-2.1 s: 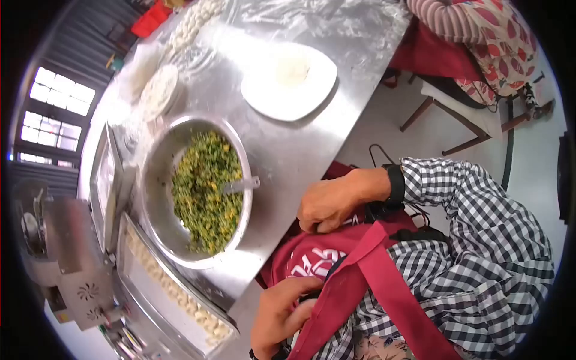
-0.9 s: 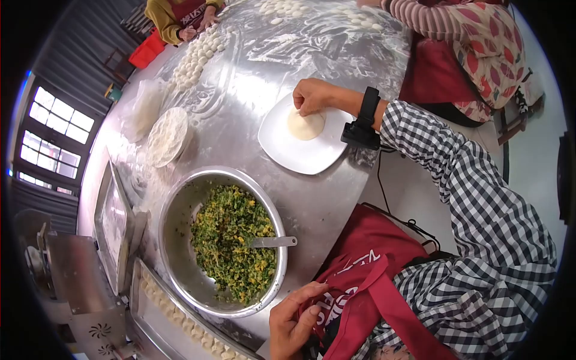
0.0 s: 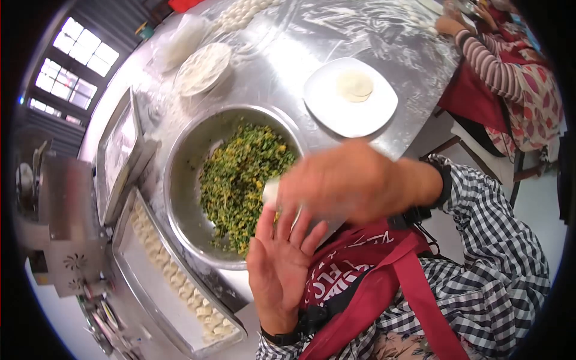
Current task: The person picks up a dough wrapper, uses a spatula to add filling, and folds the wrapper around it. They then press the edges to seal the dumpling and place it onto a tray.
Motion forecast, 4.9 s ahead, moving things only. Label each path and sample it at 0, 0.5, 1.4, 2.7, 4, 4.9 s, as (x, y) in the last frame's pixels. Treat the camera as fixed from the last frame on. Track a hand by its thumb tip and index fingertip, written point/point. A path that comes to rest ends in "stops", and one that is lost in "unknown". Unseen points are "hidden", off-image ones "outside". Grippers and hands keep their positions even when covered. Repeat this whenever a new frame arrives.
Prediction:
round white dough wrapper: (273, 192) (257, 255) (243, 279) (240, 280) (231, 266) (225, 276)
flat metal spatula: (295, 190) (291, 196) (259, 183) (258, 202) (283, 205) (269, 215)
left hand: (257, 236)/(276, 201) (252, 260)/(243, 235) (225, 285)/(226, 269) (222, 289)/(225, 268) (210, 276)/(217, 254) (207, 286)/(211, 263)
right hand: (311, 208)/(293, 198) (322, 204)/(307, 199) (257, 190)/(251, 187) (251, 199)/(251, 196) (286, 208)/(281, 199) (261, 216)/(264, 214)

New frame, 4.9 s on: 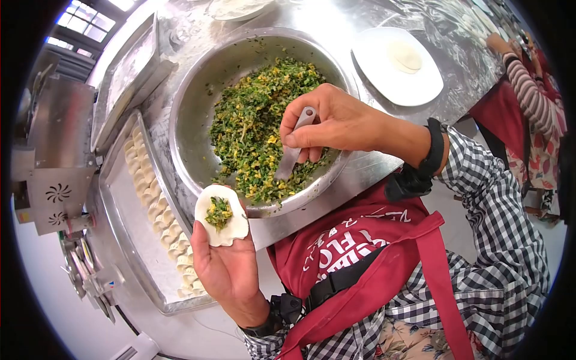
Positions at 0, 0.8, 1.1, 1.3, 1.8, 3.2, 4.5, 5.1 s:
round white dough wrapper: (221, 215) (247, 203) (255, 192) (252, 190) (256, 188) (256, 199) (322, 222) (333, 216)
flat metal spatula: (294, 146) (281, 120) (280, 176) (291, 192) (303, 186) hidden hidden hidden
left hand: (194, 226)/(206, 197) (209, 210)/(228, 181) (216, 199)/(239, 170) (214, 198)/(237, 171) (219, 195)/(240, 170) (219, 202)/(241, 173) (345, 223)/(324, 165) (342, 228)/(322, 169)
right hand: (290, 141)/(290, 142) (292, 92)/(285, 90) (312, 184)/(301, 176) (328, 202)/(323, 199) (341, 190)/(334, 184) (339, 135)/(338, 125) (341, 199)/(339, 196) (345, 195)/(336, 189)

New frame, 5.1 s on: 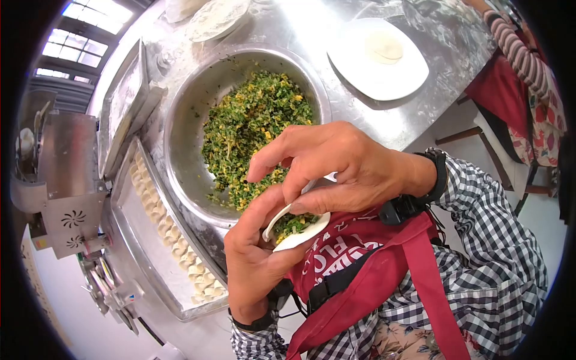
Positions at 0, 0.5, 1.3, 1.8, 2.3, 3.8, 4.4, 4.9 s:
round white dough wrapper: (296, 227) (265, 227) (267, 214) (261, 218) (250, 218) (240, 240) (249, 233) (252, 230)
left hand: (313, 235)/(286, 183) (283, 236)/(256, 209) (287, 227)/(253, 186) (272, 239)/(245, 202) (266, 230)/(227, 199) (258, 246)/(224, 218) (266, 245)/(233, 205) (261, 243)/(234, 202)
right hand: (299, 209)/(291, 204) (293, 205)/(296, 195) (285, 225)/(280, 217) (282, 219)/(276, 205) (276, 217)/(270, 198) (254, 238)/(244, 221) (254, 234)/(249, 218) (258, 233)/(256, 219)

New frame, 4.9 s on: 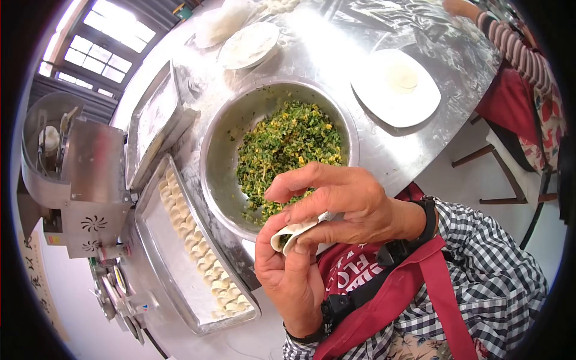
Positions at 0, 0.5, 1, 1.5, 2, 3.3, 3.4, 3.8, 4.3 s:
round white dough wrapper: (294, 235) (305, 233) (299, 229) (311, 229) (300, 234) stops
left hand: (301, 246)/(277, 212) (314, 243)/(290, 207) (304, 238)/(286, 206) (314, 238)/(293, 209) (306, 236)/(290, 208) (313, 231)/(289, 208) stops
right hand: (300, 237)/(300, 224) (308, 235)/(304, 220) (305, 227)/(306, 221) (310, 231)/(305, 221) (308, 235)/(309, 222) (309, 235)/(309, 224) (306, 235)/(306, 223) (309, 236)/(309, 225) (307, 230)/(308, 221)

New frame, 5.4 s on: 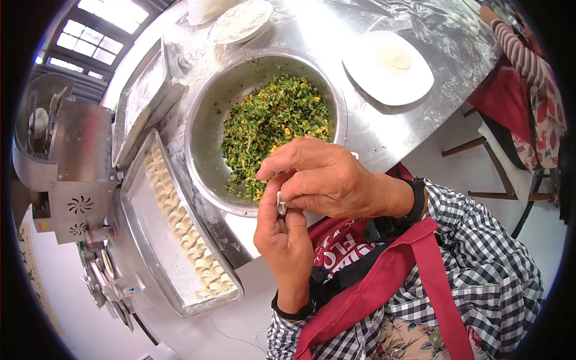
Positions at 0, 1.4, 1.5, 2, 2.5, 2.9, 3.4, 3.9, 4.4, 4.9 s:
round white dough wrapper: (284, 203) (299, 202) (298, 202) (298, 201) (296, 203) (305, 199) (309, 208) (308, 200) (301, 205) (302, 199)
left hand: (295, 202)/(273, 176) (296, 203)/(274, 173) (296, 204)/(276, 174) (289, 204)/(278, 174) (287, 214)/(277, 176) (279, 210)/(281, 180) (254, 211)/(286, 181) (254, 208)/(288, 181) (263, 204)/(284, 178) (277, 201)/(289, 174)
right hand: (291, 203)/(291, 197) (296, 203)/(289, 195) (297, 204)/(290, 197) (293, 195)/(295, 190) (294, 204)/(295, 197) (293, 206)/(288, 199) (297, 209)/(296, 203) (295, 213)/(287, 209) (301, 207)/(291, 202) (296, 204)/(288, 199)

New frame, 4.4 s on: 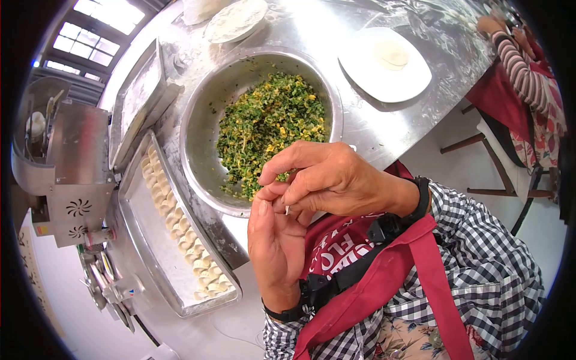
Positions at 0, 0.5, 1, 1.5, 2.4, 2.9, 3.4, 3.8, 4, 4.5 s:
round white dough wrapper: (295, 206) (296, 200) (289, 204) (291, 206) (287, 212) (285, 213) (294, 208) (297, 203) (295, 201) (301, 205)
left hand: (257, 206)/(278, 178) (271, 202)/(283, 175) (271, 203)/(275, 172) (269, 200)/(273, 168) (249, 197)/(265, 170) (253, 201)/(267, 173) (246, 200)/(275, 175) (254, 195)/(289, 166) (255, 194)/(289, 166) (263, 193)/(294, 164)
right hand: (295, 207)/(285, 203) (290, 205)/(282, 200) (292, 208)/(289, 204) (294, 213)/(292, 203) (286, 219)/(275, 197) (286, 218)/(279, 205) (293, 219)/(283, 209) (303, 216)/(296, 208) (302, 212)/(296, 204) (310, 216)/(301, 206)

